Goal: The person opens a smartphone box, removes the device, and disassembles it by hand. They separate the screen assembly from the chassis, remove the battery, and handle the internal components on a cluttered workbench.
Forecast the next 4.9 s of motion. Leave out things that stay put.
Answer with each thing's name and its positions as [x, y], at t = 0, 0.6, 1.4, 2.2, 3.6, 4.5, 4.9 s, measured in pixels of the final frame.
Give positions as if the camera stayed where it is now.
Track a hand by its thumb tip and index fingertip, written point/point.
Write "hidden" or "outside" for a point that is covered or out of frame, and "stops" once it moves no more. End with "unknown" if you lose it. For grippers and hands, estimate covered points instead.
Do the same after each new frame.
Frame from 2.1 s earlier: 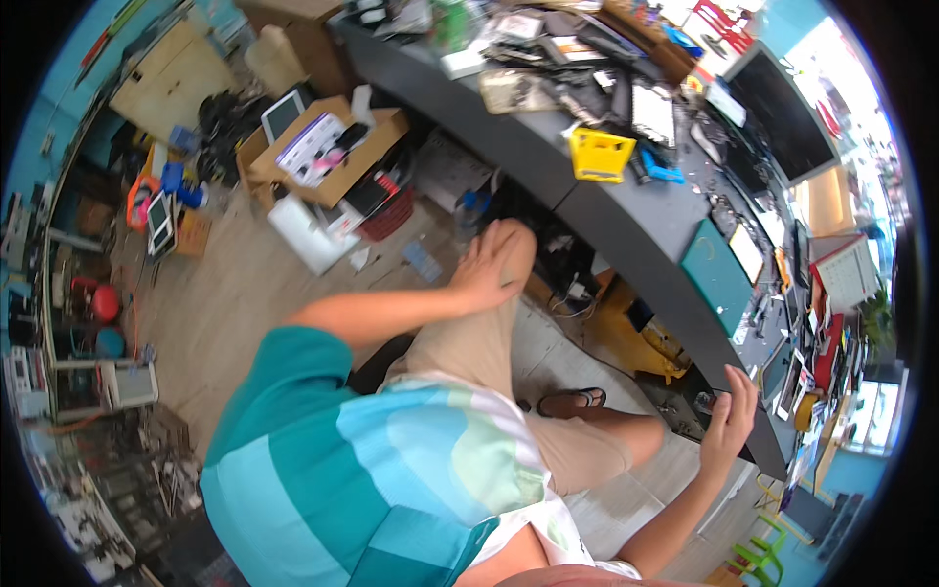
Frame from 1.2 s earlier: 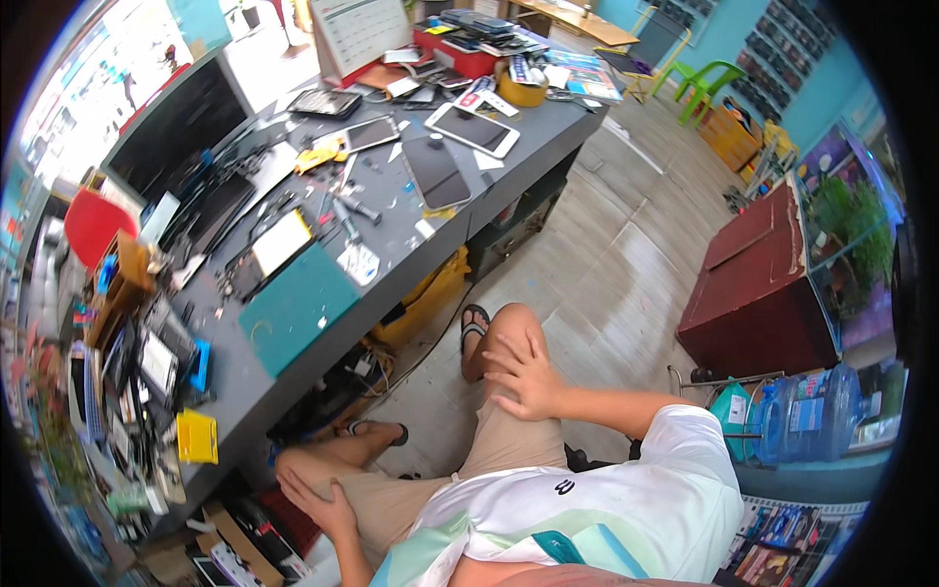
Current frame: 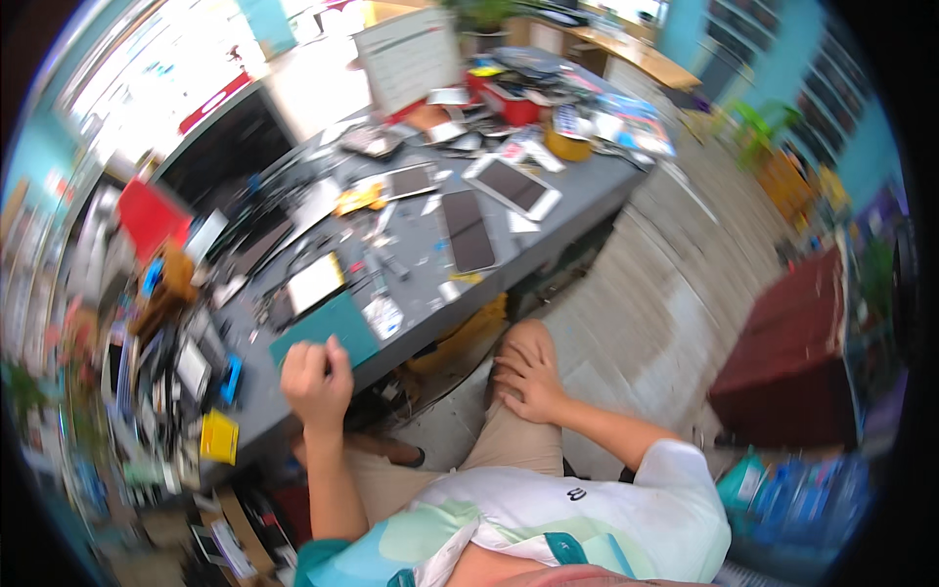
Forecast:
left hand: [328, 338]/[326, 362] [334, 358]/[326, 363] [343, 351]/[336, 357] [335, 387]/[327, 381] [320, 390]/[317, 387] [71, 265]/[68, 239] unknown
right hand: [504, 396]/[501, 380] [387, 370]/[367, 352] [360, 350]/[351, 322] [358, 365]/[351, 334] outside/[462, 586] [593, 82]/[604, 98] [615, 82]/[618, 86]

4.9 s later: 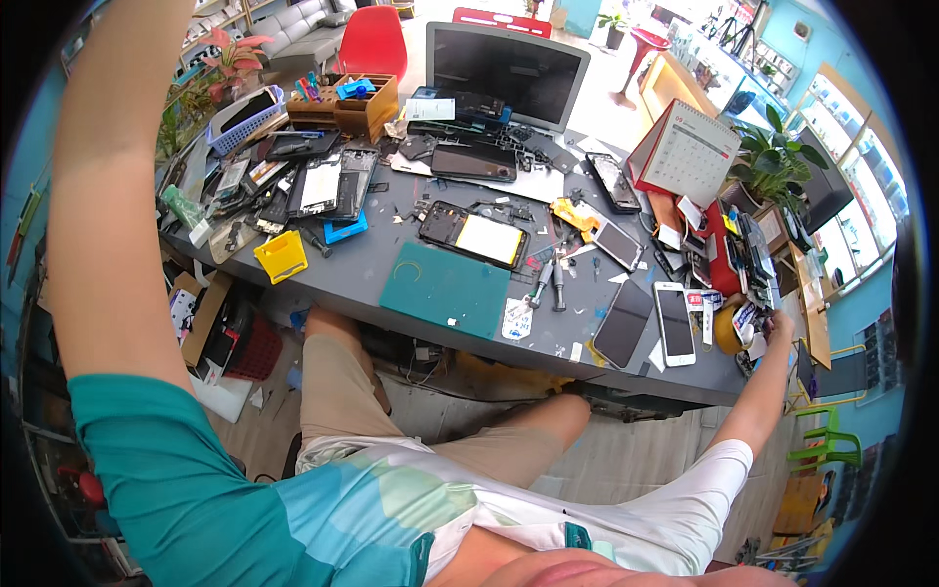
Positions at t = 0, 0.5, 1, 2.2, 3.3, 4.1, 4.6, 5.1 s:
red and black screen box: hidden hidden [808, 260] [301, 285] [269, 304] [302, 341] [265, 337] [217, 331]
right hand: [772, 306]/[771, 311] [776, 281]/[773, 285] [824, 312]/[821, 302] [388, 334]/[385, 320] [365, 335]/[365, 331] [336, 340]/[316, 336] [342, 341]/[332, 342] [336, 353]/[337, 339]

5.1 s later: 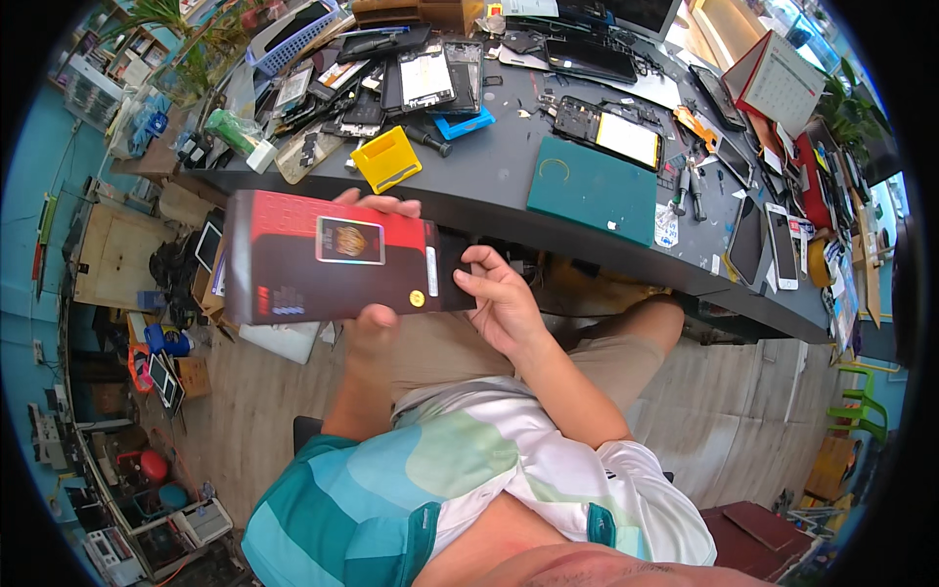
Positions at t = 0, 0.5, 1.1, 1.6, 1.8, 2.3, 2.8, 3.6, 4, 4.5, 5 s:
red and black screen box: [332, 257] [227, 299] [232, 291] [238, 283] [238, 283] hidden hidden hidden hidden hidden hidden
black bubble-wrap sleeve: [455, 269] [453, 280] [422, 311] [411, 280] [369, 309] [417, 315] [427, 313] [209, 263] [260, 288] [387, 339] [387, 339]
phone screen assembly with orange flex cable: hidden hidden hidden hidden hidden hidden [463, 316] [492, 292] [472, 316] [499, 316] [511, 321]
left hand: [380, 324]/[353, 189] [222, 286]/[235, 276] [211, 279]/[240, 273] [308, 300]/[323, 249] [425, 345]/[390, 261] [413, 322]/[408, 278] [411, 321]/[416, 270] [253, 265]/[207, 231] [466, 333]/[477, 317] [489, 328]/[494, 316] [494, 335]/[494, 322]
right hand: [466, 269]/[465, 252] [505, 290]/[509, 234] [477, 309]/[477, 260] [462, 293]/[464, 256] [426, 325]/[424, 283] [457, 324]/[451, 306] [463, 314]/[458, 318] [571, 279]/[565, 270] [524, 294]/[524, 270] [518, 307]/[533, 276] [508, 320]/[538, 278]

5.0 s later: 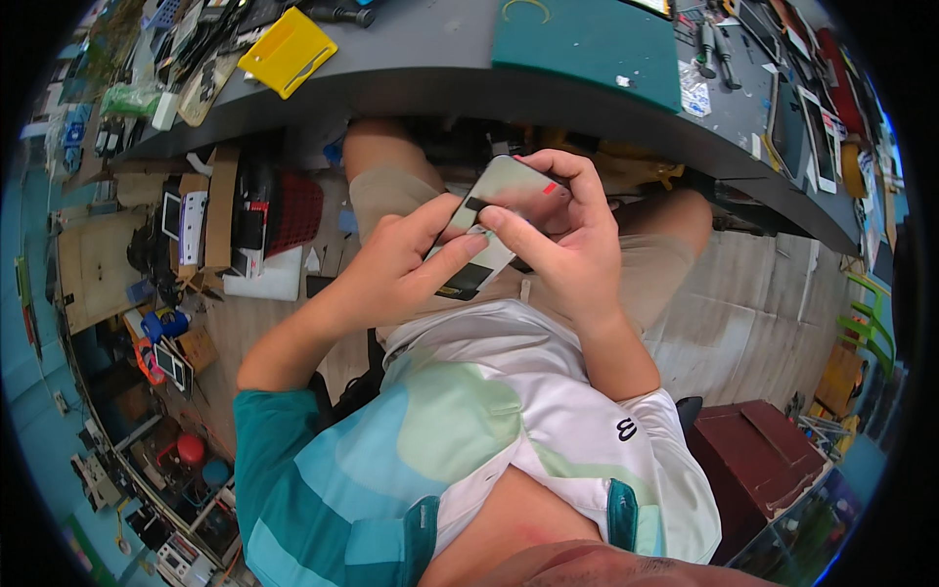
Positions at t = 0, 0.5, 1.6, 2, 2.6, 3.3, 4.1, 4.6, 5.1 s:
phone screen assembly with orange flex cable: [496, 225] [503, 198] [503, 210] [497, 204] [498, 207] [482, 202] [465, 208] [421, 225] [394, 226]
left hand: [476, 246]/[475, 226] [467, 231]/[478, 190] [477, 245]/[482, 200] [476, 243]/[477, 199] [474, 241]/[482, 199] [471, 237]/[468, 196] [470, 241]/[470, 176] [419, 257]/[430, 192] [357, 246]/[406, 192]
right hand: [491, 224]/[525, 161] [491, 225]/[505, 210] [482, 236]/[500, 222] [479, 238]/[493, 224] [476, 240]/[492, 229] [472, 238]/[488, 221] [470, 242]/[492, 225] [467, 257]/[485, 244] [462, 267]/[481, 253]

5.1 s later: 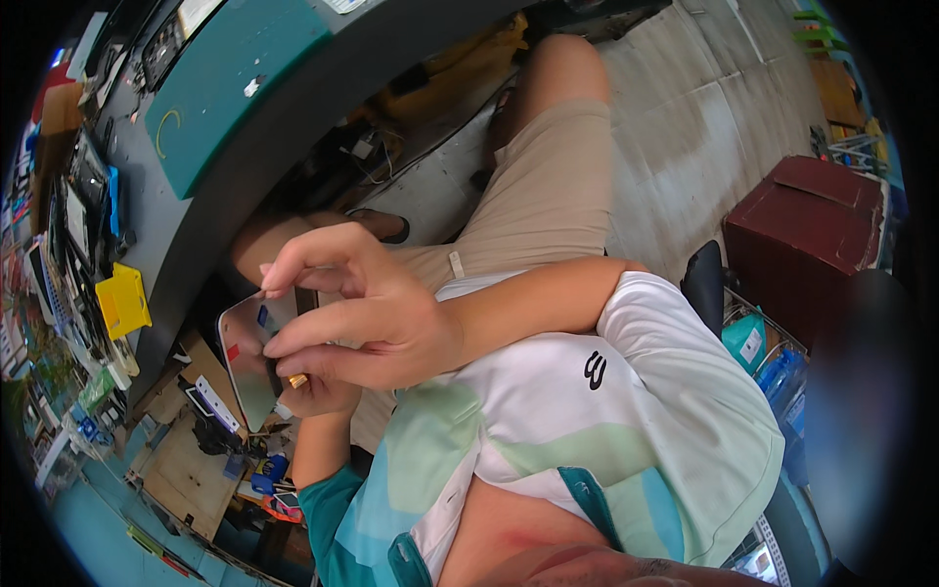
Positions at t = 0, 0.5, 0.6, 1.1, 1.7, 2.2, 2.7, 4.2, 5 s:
phone screen assembly with orange flex cable: [258, 357] [248, 354] [247, 351] [241, 349] [235, 334] [262, 275] [326, 300] [358, 256] [353, 254]
left hand: [271, 370]/[273, 297] [270, 365]/[257, 295] [271, 362]/[256, 293] [267, 355]/[247, 289] [267, 339]/[245, 279] [283, 307]/[260, 270] [308, 313]/[309, 276] [365, 303]/[348, 259] [358, 299]/[338, 248]
right hand: [301, 364]/[285, 360] [295, 362]/[287, 364] [296, 365]/[288, 366] [287, 364]/[288, 365] [284, 351]/[282, 351] [292, 310]/[293, 302] [334, 307]/[318, 293] [361, 265]/[343, 275] [361, 252]/[342, 268]

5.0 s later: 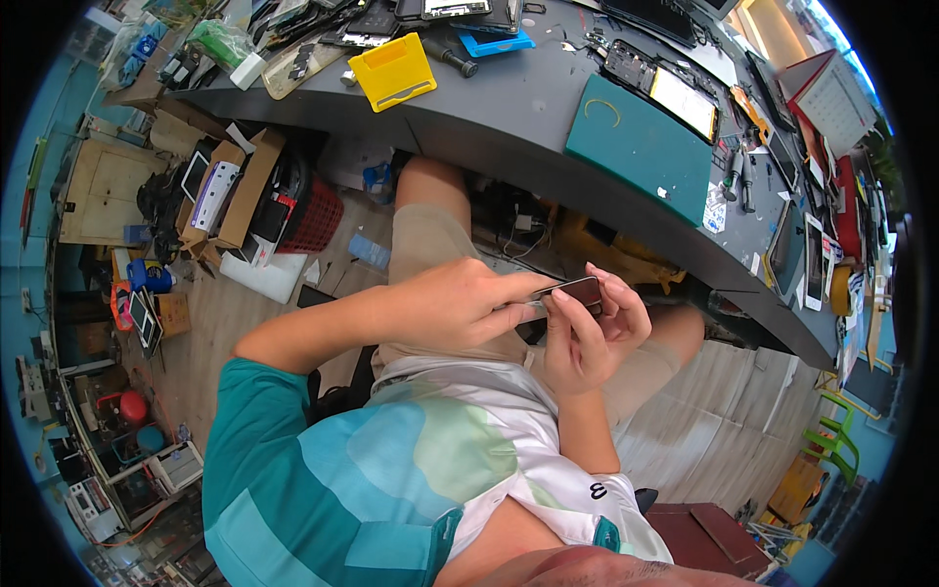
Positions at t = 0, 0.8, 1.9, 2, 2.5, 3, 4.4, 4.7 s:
phone screen assembly with orange flex cable: [558, 298] [553, 305] [532, 292] [538, 293] [558, 295] [556, 296] [553, 288] [544, 264]
left hand: [529, 320]/[553, 284] [519, 326]/[545, 291] [504, 320]/[539, 285] [509, 318]/[544, 281] [520, 321]/[561, 273] [509, 318]/[550, 274] [508, 314]/[545, 269] [511, 296]/[547, 247]
right hand: [545, 298]/[551, 297] [540, 304]/[546, 302] [528, 302]/[539, 299] [532, 301]/[544, 297] [540, 297]/[552, 295] [544, 301]/[547, 294] [541, 294]/[551, 284] [545, 285]/[557, 277]

